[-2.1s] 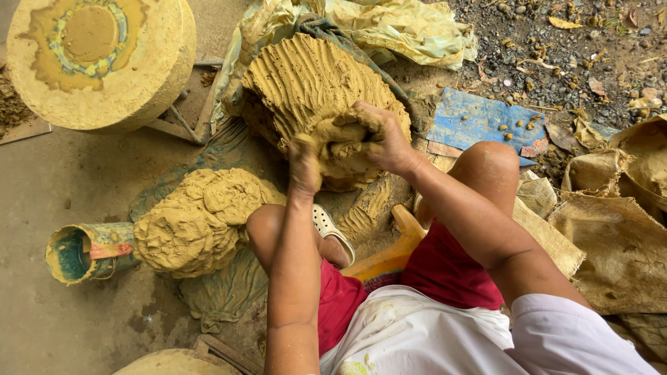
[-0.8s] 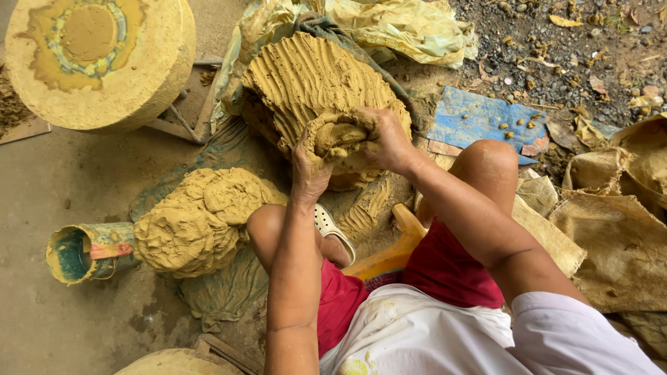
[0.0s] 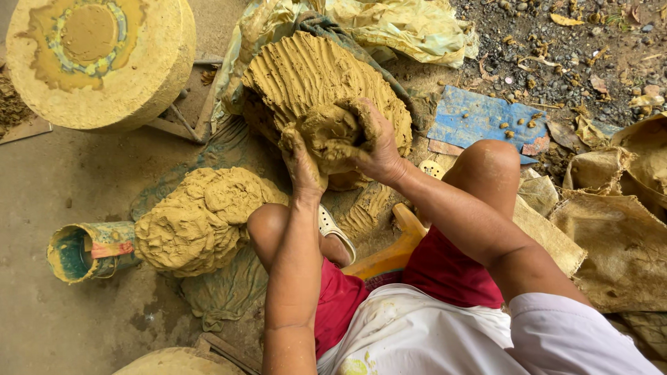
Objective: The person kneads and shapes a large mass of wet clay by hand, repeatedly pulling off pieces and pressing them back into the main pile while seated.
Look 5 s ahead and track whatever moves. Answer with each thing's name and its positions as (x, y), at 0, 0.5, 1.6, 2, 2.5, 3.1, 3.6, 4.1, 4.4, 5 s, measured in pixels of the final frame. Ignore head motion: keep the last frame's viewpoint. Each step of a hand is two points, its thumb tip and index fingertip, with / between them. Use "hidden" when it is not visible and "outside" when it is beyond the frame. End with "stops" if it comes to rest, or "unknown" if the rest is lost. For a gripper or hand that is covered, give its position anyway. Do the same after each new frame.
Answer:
lump of wet yellow clay: (330, 135) (341, 134) (350, 130) (337, 136) (347, 119) (351, 97) (59, 186) (233, 185) hidden hidden
left hand: (287, 140)/(299, 123) (339, 142)/(332, 129) (304, 148)/(313, 126) (331, 135)/(307, 126) (343, 134)/(308, 114) (325, 125)/(330, 103) (119, 164)/(65, 163) (246, 183)/(224, 179) (230, 119)/(194, 109) (217, 137)/(215, 125)
right hand: (327, 153)/(340, 105) (350, 136)/(342, 124) (347, 141)/(352, 112) (361, 145)/(351, 112) (362, 131)/(391, 106) (375, 106)/(371, 95) (404, 90)/(416, 66) (394, 89)/(394, 77) (368, 142)/(365, 119) (334, 69)/(324, 55)

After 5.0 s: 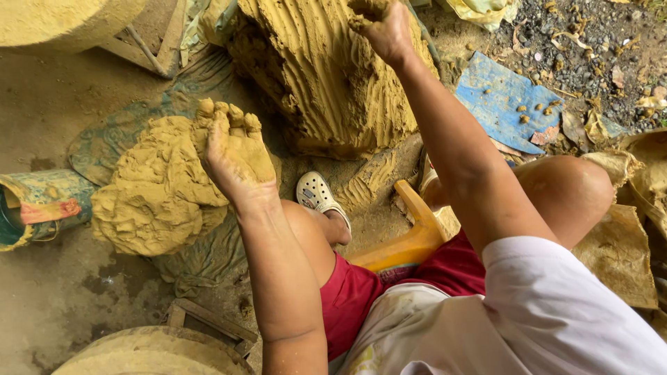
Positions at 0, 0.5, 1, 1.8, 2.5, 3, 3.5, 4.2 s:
lump of wet yellow clay: hidden (344, 73) (353, 139) (371, 125) (395, 103) (372, 131) (382, 140) (374, 154)
left hand: (215, 121)/(211, 102) (236, 110)/(236, 95) (272, 112)/(268, 98) (379, 129)/(358, 113) (324, 139)/(326, 92) (374, 141)/(348, 123) (347, 146)/(328, 104) (327, 120)/(334, 125)
right hand: (362, 31)/(351, 8) (347, 76)/(348, 62) (350, 142)/(358, 138) (389, 145)/(404, 99) (402, 133)/(430, 79) (387, 141)/(388, 118) (393, 169)/(405, 97) (420, 180)/(432, 74)

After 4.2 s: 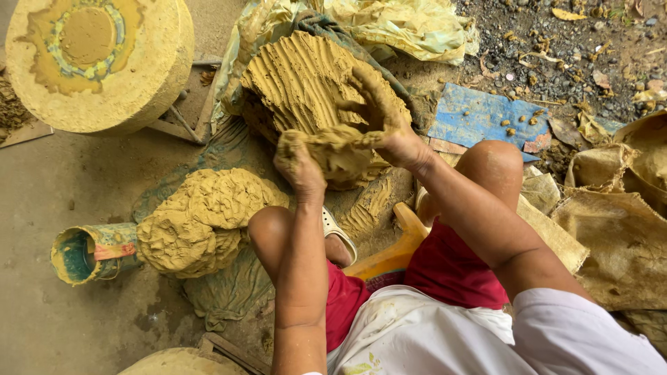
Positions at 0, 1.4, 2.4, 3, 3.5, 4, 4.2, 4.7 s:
lump of wet yellow clay: (331, 152) (325, 157) (311, 152) (326, 133) (345, 137) (321, 145) (325, 140) (354, 127)
left hand: (299, 134)/(309, 140) (295, 136)/(316, 135) (296, 133)/(305, 147) (266, 152)/(278, 126) (340, 152)/(313, 119) (292, 140)/(293, 131) (286, 144)/(297, 124) (322, 156)/(304, 116)
right hand: (352, 158)/(346, 81) (351, 166)/(326, 140) (377, 178)/(351, 170) (350, 133)/(345, 95) (357, 143)/(351, 114) (344, 152)/(357, 75) (326, 171)/(331, 100) (362, 125)/(363, 109)

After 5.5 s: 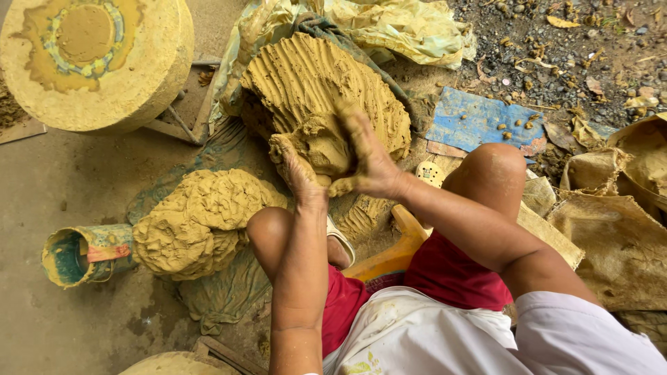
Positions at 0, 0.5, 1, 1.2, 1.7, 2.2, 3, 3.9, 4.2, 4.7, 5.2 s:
lump of wet yellow clay: (318, 146) (339, 132) (336, 142) (328, 148) (316, 160) (314, 166) (327, 141) (317, 150) (316, 152) (319, 153) (329, 151)
left hand: (284, 144)/(290, 133) (283, 152)/(276, 119) (345, 148)/(314, 135) (328, 142)/(314, 131) (302, 155)/(296, 134) (289, 159)/(288, 138) (318, 158)/(306, 129) (297, 134)/(303, 141) (299, 138)/(301, 138) (314, 144)/(310, 140) (321, 146)/(312, 140)
right hand: (324, 177)/(346, 100) (348, 153)/(349, 113) (349, 157)/(346, 122) (357, 165)/(345, 133) (359, 151)/(344, 156) (370, 170)/(367, 169) (350, 141)/(342, 109) (351, 152)/(344, 117) (337, 175)/(327, 148) (337, 160)/(332, 133) (353, 160)/(347, 124)

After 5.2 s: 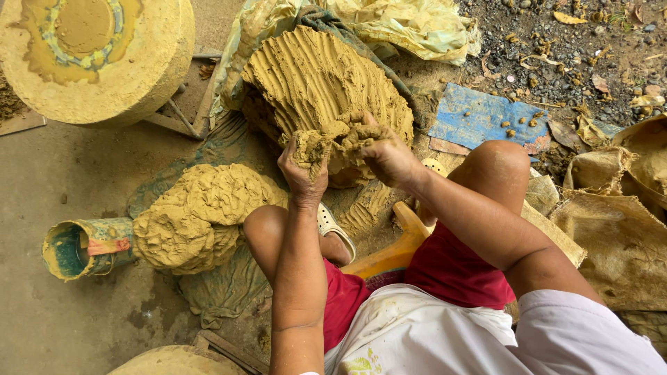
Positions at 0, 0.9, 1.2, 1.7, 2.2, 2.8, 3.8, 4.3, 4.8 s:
lump of wet yellow clay: (331, 146) (299, 142) (312, 140) (340, 144) (315, 140) (342, 137) (351, 135) (359, 120) (350, 123)
left hand: (323, 141)/(314, 134) (258, 141)/(270, 122) (271, 149)/(280, 132) (316, 148)/(307, 115) (295, 134)/(295, 130) (333, 146)/(336, 130) (338, 145)/(330, 125) (324, 147)/(287, 106) (329, 136)/(321, 130)
right hand: (355, 155)/(349, 119) (398, 103)/(409, 56) (326, 176)/(332, 114) (360, 149)/(355, 128) (344, 163)/(357, 80) (359, 148)/(352, 128) (374, 141)/(377, 114) (369, 118)/(386, 97) (359, 130)/(389, 98)

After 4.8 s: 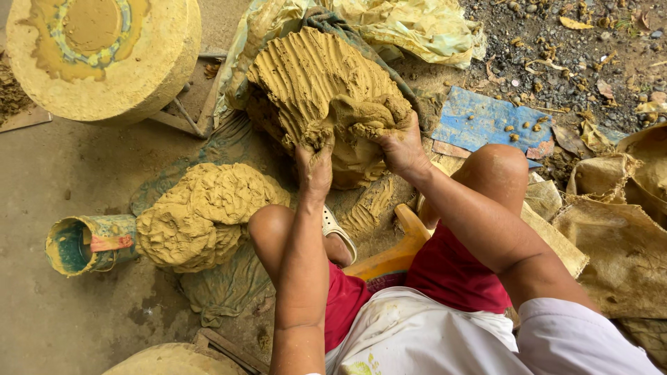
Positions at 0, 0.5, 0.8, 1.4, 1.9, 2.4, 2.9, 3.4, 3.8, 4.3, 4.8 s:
lump of wet yellow clay: (356, 125) (357, 130) (374, 135) (277, 172) (218, 194) hidden hidden hidden hidden hidden hidden
lump of wet yellow clay: hidden hidden hidden hidden hidden hidden (355, 110) (368, 140) (367, 166) (348, 161) (336, 129)
left hand: (334, 137)/(326, 131) (349, 143)/(336, 125) (344, 148)/(331, 125) (145, 209)/(119, 202) (187, 208)/(172, 199) (271, 151)/(262, 138) (289, 147)/(282, 135) (273, 154)/(266, 144) (280, 157)/(273, 146) (312, 145)/(303, 133) (335, 124)/(318, 114)
right hand: (364, 132)/(394, 101) (366, 136)/(367, 109) (383, 122)/(382, 103) (413, 80)/(413, 60) (299, 195)/(283, 184) (374, 77)/(367, 66) (361, 114)/(357, 104) (374, 136)/(375, 140) (368, 162)/(376, 171) (361, 171)/(351, 164) (354, 140)/(343, 117)

